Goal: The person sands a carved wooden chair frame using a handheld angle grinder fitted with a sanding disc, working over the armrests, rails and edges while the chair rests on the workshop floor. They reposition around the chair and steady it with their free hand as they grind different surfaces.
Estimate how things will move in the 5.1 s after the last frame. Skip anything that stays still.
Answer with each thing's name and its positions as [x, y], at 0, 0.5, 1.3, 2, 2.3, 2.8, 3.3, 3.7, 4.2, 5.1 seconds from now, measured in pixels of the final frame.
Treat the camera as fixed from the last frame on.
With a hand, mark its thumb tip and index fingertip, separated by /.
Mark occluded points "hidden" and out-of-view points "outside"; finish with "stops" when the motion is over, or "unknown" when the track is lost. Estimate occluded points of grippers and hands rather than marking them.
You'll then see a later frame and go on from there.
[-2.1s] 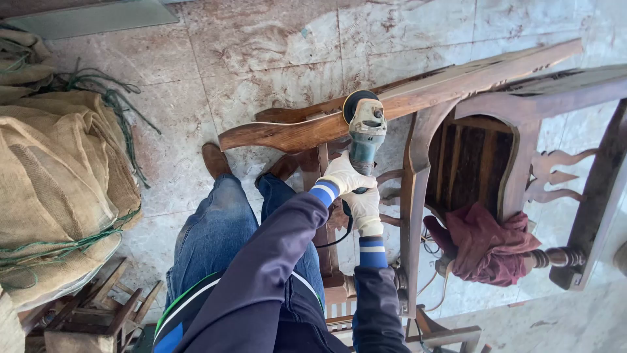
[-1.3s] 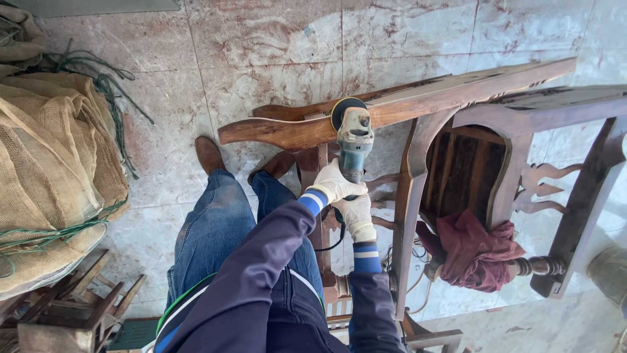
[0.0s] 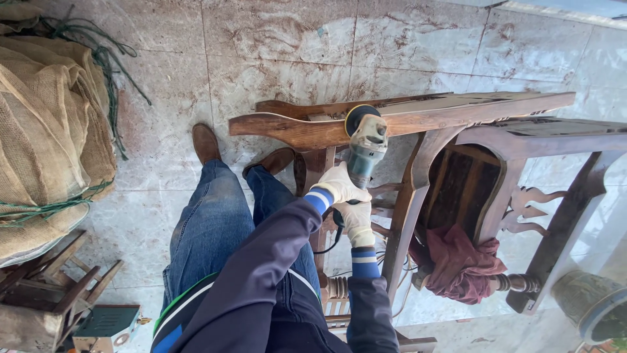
angle grinder with sanding disc: [365, 150] [363, 151] [365, 147] [376, 159] [347, 158] [364, 154] [358, 160] [354, 159] [366, 157] [364, 158]
left hand: [368, 198]/[347, 170] [366, 198]/[346, 173] [366, 194]/[344, 166] [377, 204]/[361, 176] [366, 199]/[350, 180] [371, 201]/[348, 176] [364, 204]/[344, 180] [364, 202]/[347, 181] [373, 202]/[361, 183] [372, 204]/[354, 178]
right hand: [331, 198]/[341, 187] [331, 197]/[344, 185] [328, 199]/[342, 183] [337, 205]/[353, 193] [332, 209]/[347, 196] [336, 204]/[349, 190] [329, 208]/[344, 193] [332, 207]/[343, 194] [338, 204]/[351, 191] [334, 207]/[349, 189]

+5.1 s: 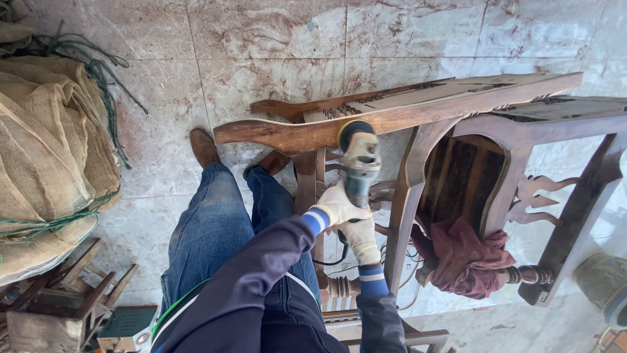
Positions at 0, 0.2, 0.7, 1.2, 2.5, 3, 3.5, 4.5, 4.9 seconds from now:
angle grinder with sanding disc: [361, 167] [336, 176] [370, 168] [369, 160] [367, 162] [367, 161] [368, 162] [342, 165] [353, 156]
left hand: [370, 215]/[351, 187] [354, 220]/[337, 194] [373, 216]/[350, 186] [375, 198]/[355, 178] [375, 198]/[358, 181] [376, 197]/[358, 180] [376, 197]/[362, 182] [359, 196]/[342, 178] [361, 193]/[347, 179]
right hand: [333, 217]/[347, 198] [321, 229]/[337, 210] [337, 214]/[351, 200] [334, 206]/[351, 194] [335, 211]/[352, 199] [337, 210]/[353, 196] [337, 209]/[351, 197] [321, 217]/[340, 200] [322, 207]/[337, 195]

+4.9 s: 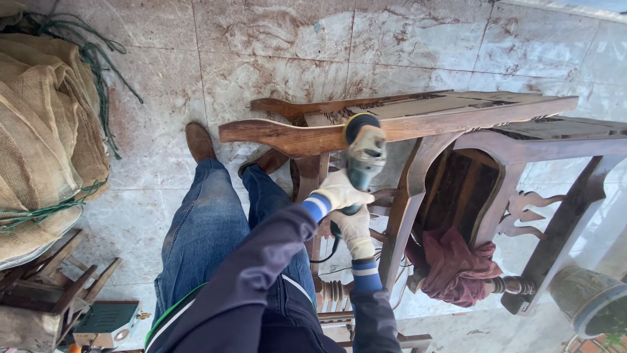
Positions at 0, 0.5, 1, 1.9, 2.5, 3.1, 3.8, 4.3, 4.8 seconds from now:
angle grinder with sanding disc: [364, 160] [357, 157] [336, 160] [355, 159] [324, 162] [369, 151] [258, 152] [296, 144] [329, 139]
left hand: [371, 199]/[357, 184] [365, 195]/[353, 178] [348, 197]/[336, 184] [364, 197]/[352, 181] [339, 196]/[328, 185] [375, 187]/[361, 177] [279, 185]/[270, 176] [317, 176]/[308, 168] [342, 177]/[334, 162]
right hand: [330, 210]/[345, 198] [324, 205]/[339, 193] [312, 211]/[328, 197] [325, 210]/[342, 194] [306, 215]/[326, 199] [334, 198]/[351, 185] [252, 209]/[276, 189] [289, 198]/[308, 179] [306, 194]/[325, 173]

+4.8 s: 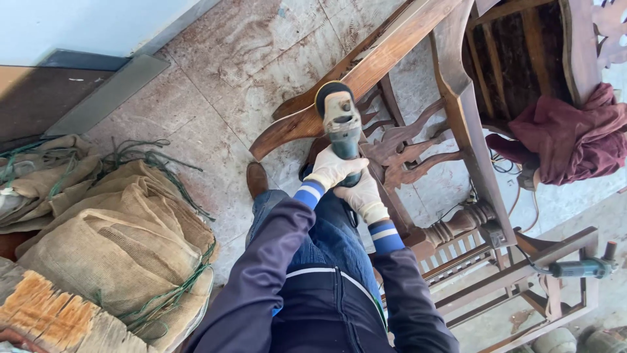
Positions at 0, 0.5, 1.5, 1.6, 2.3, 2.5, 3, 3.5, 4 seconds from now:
angle grinder with sanding disc: [342, 128] [272, 159] [323, 149] [326, 153] [352, 222] [354, 224] [448, 311] outside [492, 270]
yellow and black power cord: [360, 247] [360, 247] [360, 247] [360, 247] [387, 286] [365, 270] [402, 306] [577, 350] [481, 241]
left hand: [365, 162]/[354, 150] [302, 179]/[295, 172] [345, 168]/[336, 163] [345, 168]/[338, 164] [356, 240]/[355, 224] [358, 239]/[357, 226] [441, 329]/[439, 316] outside [483, 299]/[487, 267]
right hand: [334, 189]/[349, 164] [291, 213]/[304, 188] [327, 205]/[347, 183] [333, 210]/[349, 187] [322, 276]/[345, 258] [340, 270]/[350, 264] [401, 344]/[402, 348] outside [504, 278]/[540, 272]

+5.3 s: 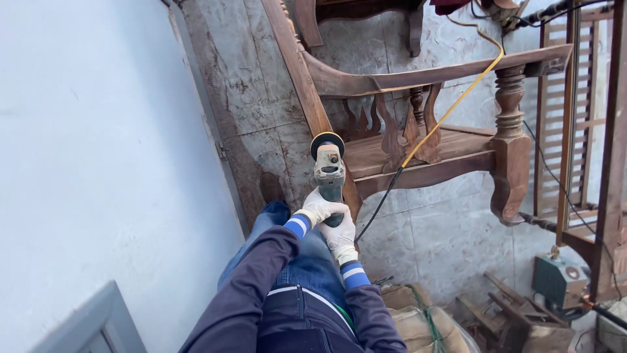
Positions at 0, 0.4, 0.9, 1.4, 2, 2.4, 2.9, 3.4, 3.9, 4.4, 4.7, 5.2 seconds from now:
angle grinder with sanding disc: [329, 176] [332, 172] [326, 167] [321, 145] [306, 114] [299, 85] [288, 39] outside outside outside [296, 46] [314, 111]
left hand: [346, 207]/[337, 194] [346, 204]/[339, 191] [342, 195]/[336, 184] [335, 173]/[330, 166] [321, 139]/[317, 134] [314, 108]/[309, 105] [302, 57]/[297, 59] [290, 12]/[287, 15] outside [295, 9]/[293, 11] [306, 63]/[301, 63] [328, 133]/[320, 128]
right hand: [319, 225]/[336, 212] [316, 215]/[334, 203] [314, 210]/[336, 195] [307, 189]/[329, 176] [296, 160]/[318, 148] [287, 130]/[308, 120] [278, 89]/[299, 81] [268, 42]/[288, 33] outside [271, 42]/[291, 35] [282, 94]/[303, 86] [304, 159]/[323, 148]

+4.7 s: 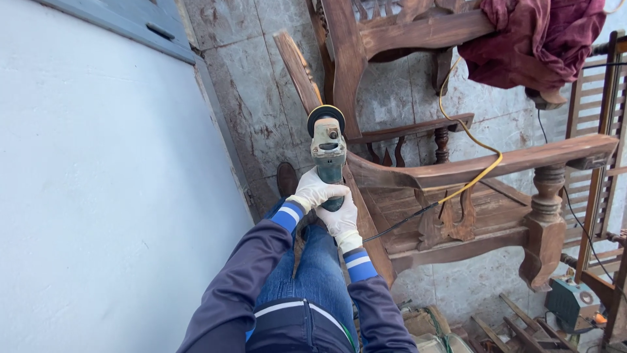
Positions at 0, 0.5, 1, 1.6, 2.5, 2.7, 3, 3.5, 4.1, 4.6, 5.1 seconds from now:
angle grinder with sanding disc: [329, 155] [348, 217] [373, 265] [377, 265] [367, 254] [364, 250] [360, 241] [344, 223] [336, 192] [330, 164] [310, 106]
left hand: [346, 190]/[336, 176] [368, 257]/[356, 238] [395, 307]/[384, 292] [403, 305]/[388, 286] [394, 291]/[385, 278] [392, 287]/[383, 273] [386, 277]/[379, 264] [370, 260]/[363, 245] [357, 230]/[351, 217] [353, 198]/[347, 188] [334, 139]/[329, 131]
right hand: [316, 205]/[336, 189] [339, 265]/[356, 247] [365, 309]/[381, 290] [372, 308]/[387, 285] [368, 300]/[382, 275] [368, 294]/[384, 270] [364, 287]/[380, 263] [346, 272]/[365, 247] [332, 242]/[353, 222] [327, 214]/[347, 194] [309, 162]/[328, 144]

